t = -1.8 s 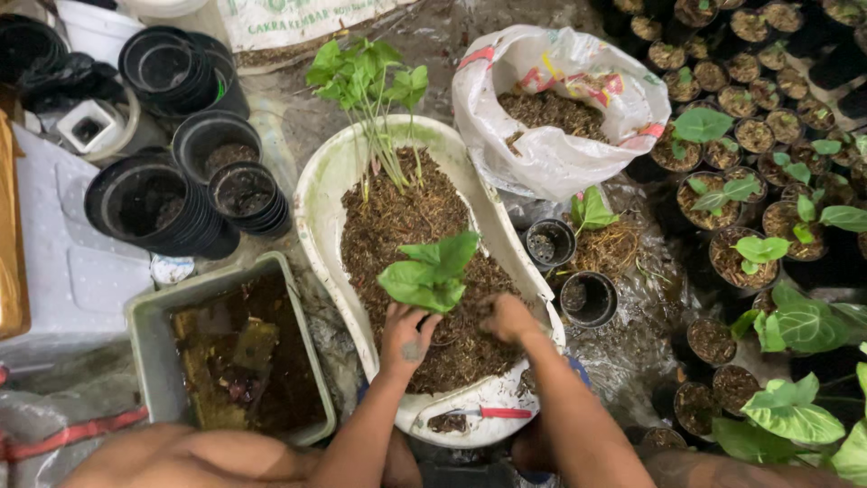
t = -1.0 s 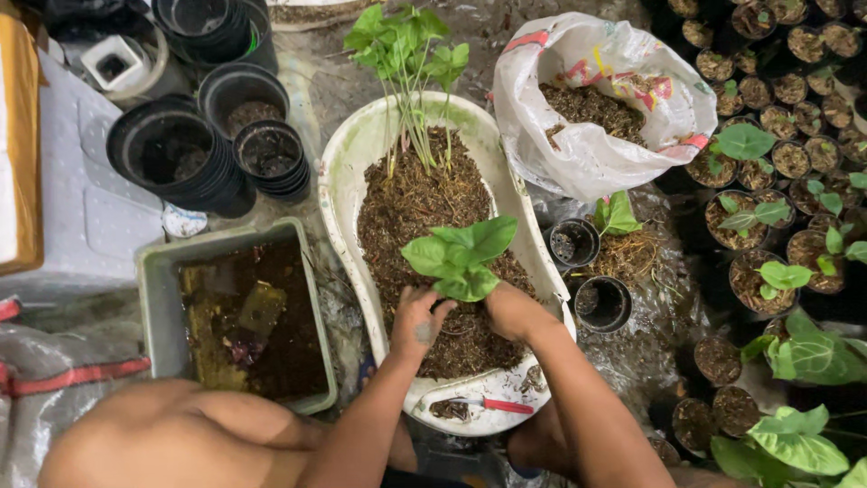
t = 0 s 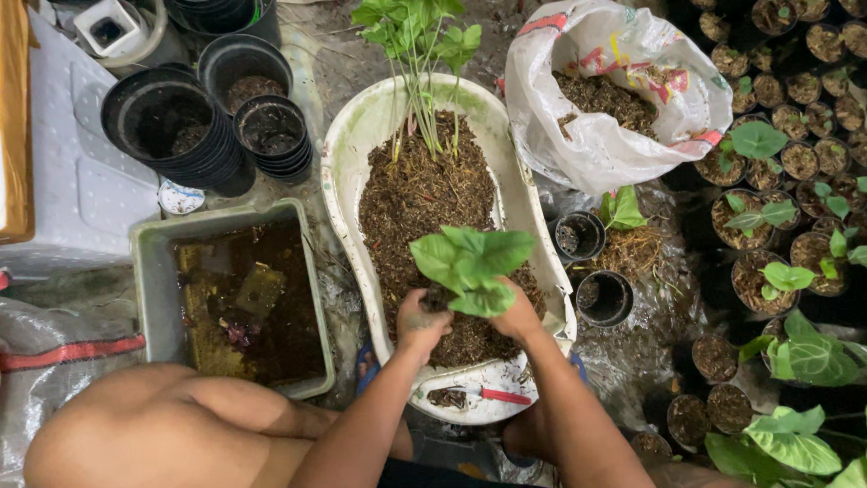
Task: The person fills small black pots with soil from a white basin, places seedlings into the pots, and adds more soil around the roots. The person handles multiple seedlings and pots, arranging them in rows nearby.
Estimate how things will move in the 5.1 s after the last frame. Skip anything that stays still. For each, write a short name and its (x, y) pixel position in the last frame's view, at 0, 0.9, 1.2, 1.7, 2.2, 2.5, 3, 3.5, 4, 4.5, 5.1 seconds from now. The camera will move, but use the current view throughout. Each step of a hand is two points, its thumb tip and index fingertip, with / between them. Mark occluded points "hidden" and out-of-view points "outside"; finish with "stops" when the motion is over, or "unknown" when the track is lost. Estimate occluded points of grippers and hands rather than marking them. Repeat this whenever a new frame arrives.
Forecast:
small black pot with leafy seedling: (466, 282) (468, 274) (467, 274) (481, 262) (480, 252) (478, 277) (458, 257) (458, 260) (462, 279) (470, 278) (483, 272)
left hand: (451, 314)/(432, 290) (431, 285)/(430, 271) (439, 299)/(427, 289) (441, 291)/(430, 276) (439, 281)/(438, 267) (443, 286)/(445, 289) (427, 267)/(431, 264) (444, 279)/(437, 267) (443, 270)/(443, 254) (444, 268)/(448, 273) (448, 272)/(450, 272)
right hand: (476, 302)/(474, 285) (478, 338)/(485, 297) (494, 313)/(500, 299) (484, 295)/(486, 274) (488, 283)/(491, 277) (486, 290)/(486, 260) (491, 263)/(488, 259) (477, 276)/(474, 266) (480, 283)/(475, 267) (495, 275)/(489, 257) (490, 275)/(490, 256)

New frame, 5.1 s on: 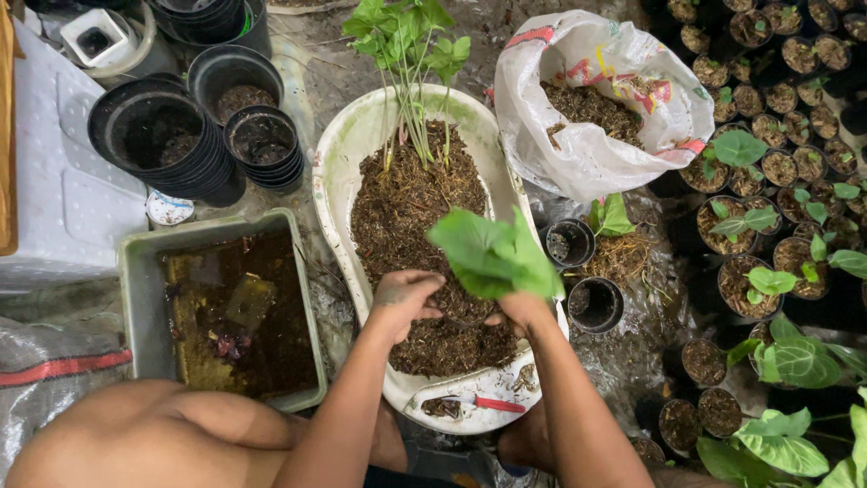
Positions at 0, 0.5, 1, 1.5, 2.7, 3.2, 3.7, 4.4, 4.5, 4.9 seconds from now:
small black pot with leafy seedling: (477, 277) (465, 270) (465, 262) (465, 267) (474, 204) (438, 220) (425, 214) (455, 235) (451, 229) (456, 253)
left hand: (442, 277)/(443, 277) (451, 278)/(442, 272) (450, 287)/(433, 268) (435, 268)/(428, 266) (428, 245)/(430, 229) (427, 258)/(414, 241) (399, 252)/(391, 243) (421, 271)/(422, 259) (419, 268)/(416, 253) (417, 251)/(417, 249)
right hand: (483, 280)/(483, 261) (470, 273)/(470, 279) (472, 274)/(472, 271) (463, 317)/(461, 280) (505, 236)/(485, 235) (482, 244)/(477, 233) (456, 323)/(451, 315) (503, 254)/(495, 235) (502, 257)/(497, 234) (473, 270)/(476, 247)

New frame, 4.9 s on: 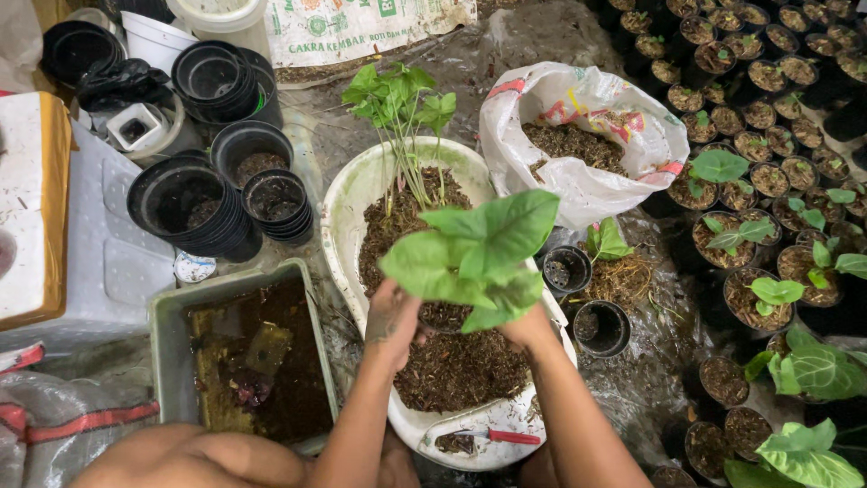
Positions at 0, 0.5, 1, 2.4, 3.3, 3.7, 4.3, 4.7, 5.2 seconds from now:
small black pot with leafy seedling: (458, 282) (469, 281) (481, 304) (435, 265) (457, 297) (462, 274) (459, 265) (464, 257) (452, 243)
left hand: (420, 282)/(421, 281) (440, 294)/(435, 299) (443, 301)/(444, 291) (408, 269)/(396, 272) (442, 298)/(437, 285) (440, 288)/(442, 292) (444, 292)/(425, 275) (429, 284)/(419, 266) (420, 289)/(407, 264)
right hand: (477, 297)/(478, 275) (480, 294)/(477, 276) (484, 281)/(479, 263) (470, 281)/(461, 288) (473, 292)/(472, 274) (482, 276)/(479, 263) (464, 296)/(465, 275) (481, 278)/(474, 271) (488, 271)/(481, 252)

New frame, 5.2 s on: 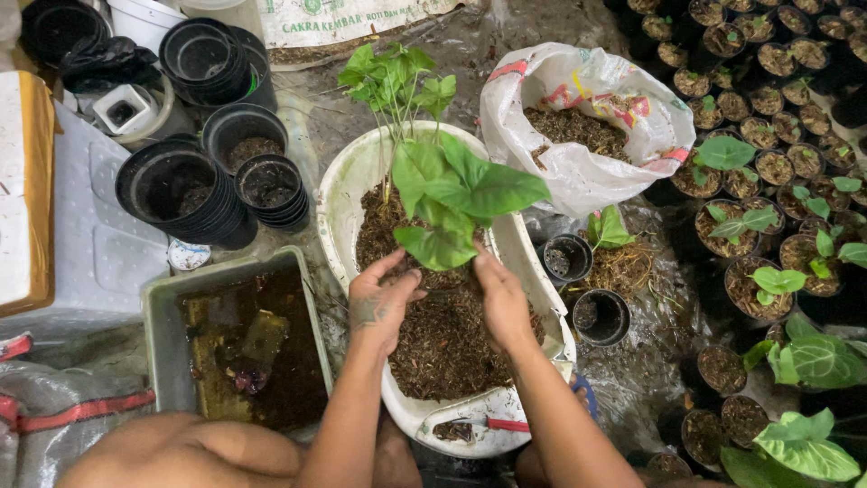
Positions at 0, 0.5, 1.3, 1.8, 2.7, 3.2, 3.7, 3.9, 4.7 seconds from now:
small black pot with leafy seedling: (450, 230) (445, 256) (480, 285) (475, 287) (463, 275) (466, 302) (454, 275) (464, 274) (456, 273)
left hand: (417, 278)/(404, 252) (426, 273)/(422, 259) (434, 277)/(434, 267) (435, 285)/(437, 273) (431, 282)/(436, 277) (433, 278)/(430, 269) (425, 268)/(431, 269) (426, 273)/(429, 263) (445, 274)/(434, 250)
right hand: (486, 259)/(479, 240) (457, 278)/(463, 257) (488, 261)/(482, 246) (483, 262)/(474, 249) (479, 268)/(476, 264) (482, 259)/(481, 236) (474, 267)/(469, 251) (491, 262)/(478, 254) (470, 268)/(472, 242)

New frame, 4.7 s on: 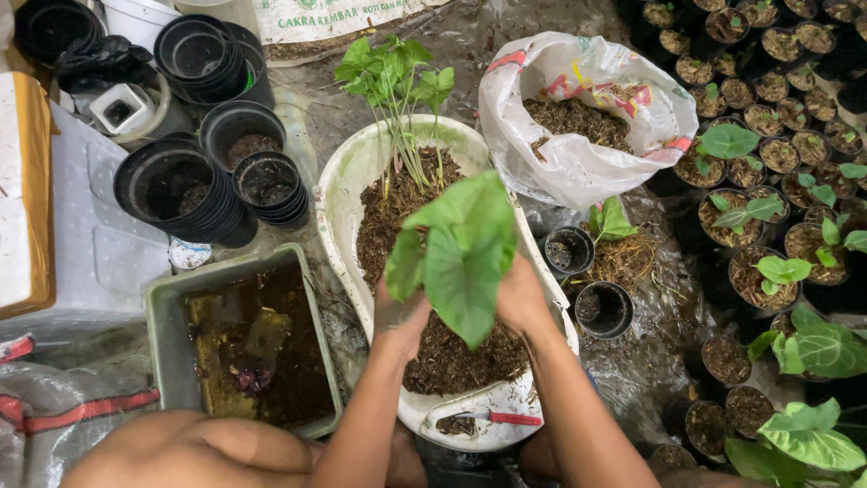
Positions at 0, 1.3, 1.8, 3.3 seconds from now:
small black pot with leafy seedling: (455, 271) (485, 269) (483, 279) (514, 249)
left hand: (444, 273)/(432, 249) (427, 258)/(419, 273) (435, 276)/(430, 259) (463, 242)/(458, 258)
right hand: (469, 266)/(471, 240) (471, 280)/(476, 252) (476, 276)/(478, 258) (511, 250)/(505, 248)

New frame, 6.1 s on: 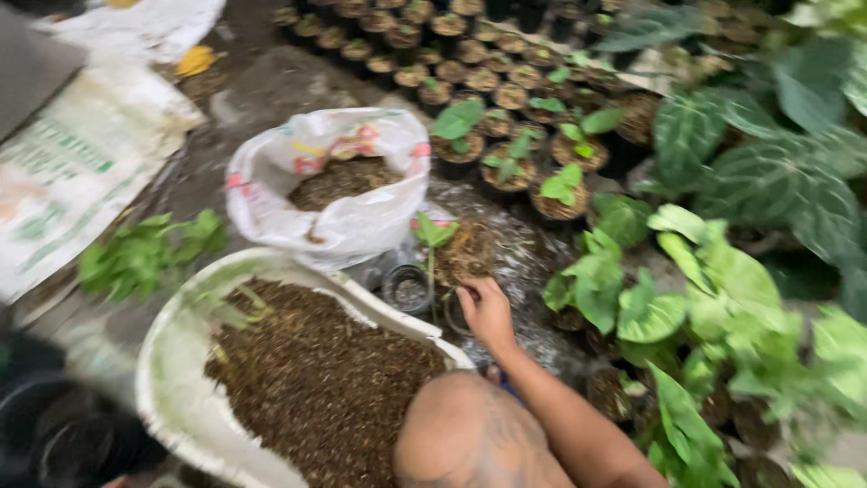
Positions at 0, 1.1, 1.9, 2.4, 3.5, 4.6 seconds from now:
empty small black pot: (465, 310) (364, 270) outside outside outside outside
left hand: (178, 469)/(156, 452) outside outside outside outside outside
right hand: (464, 291)/(469, 283) (363, 257)/(369, 242) (233, 372)/(234, 363) (250, 430)/(235, 425) (288, 422)/(279, 388) (314, 358)/(354, 325)

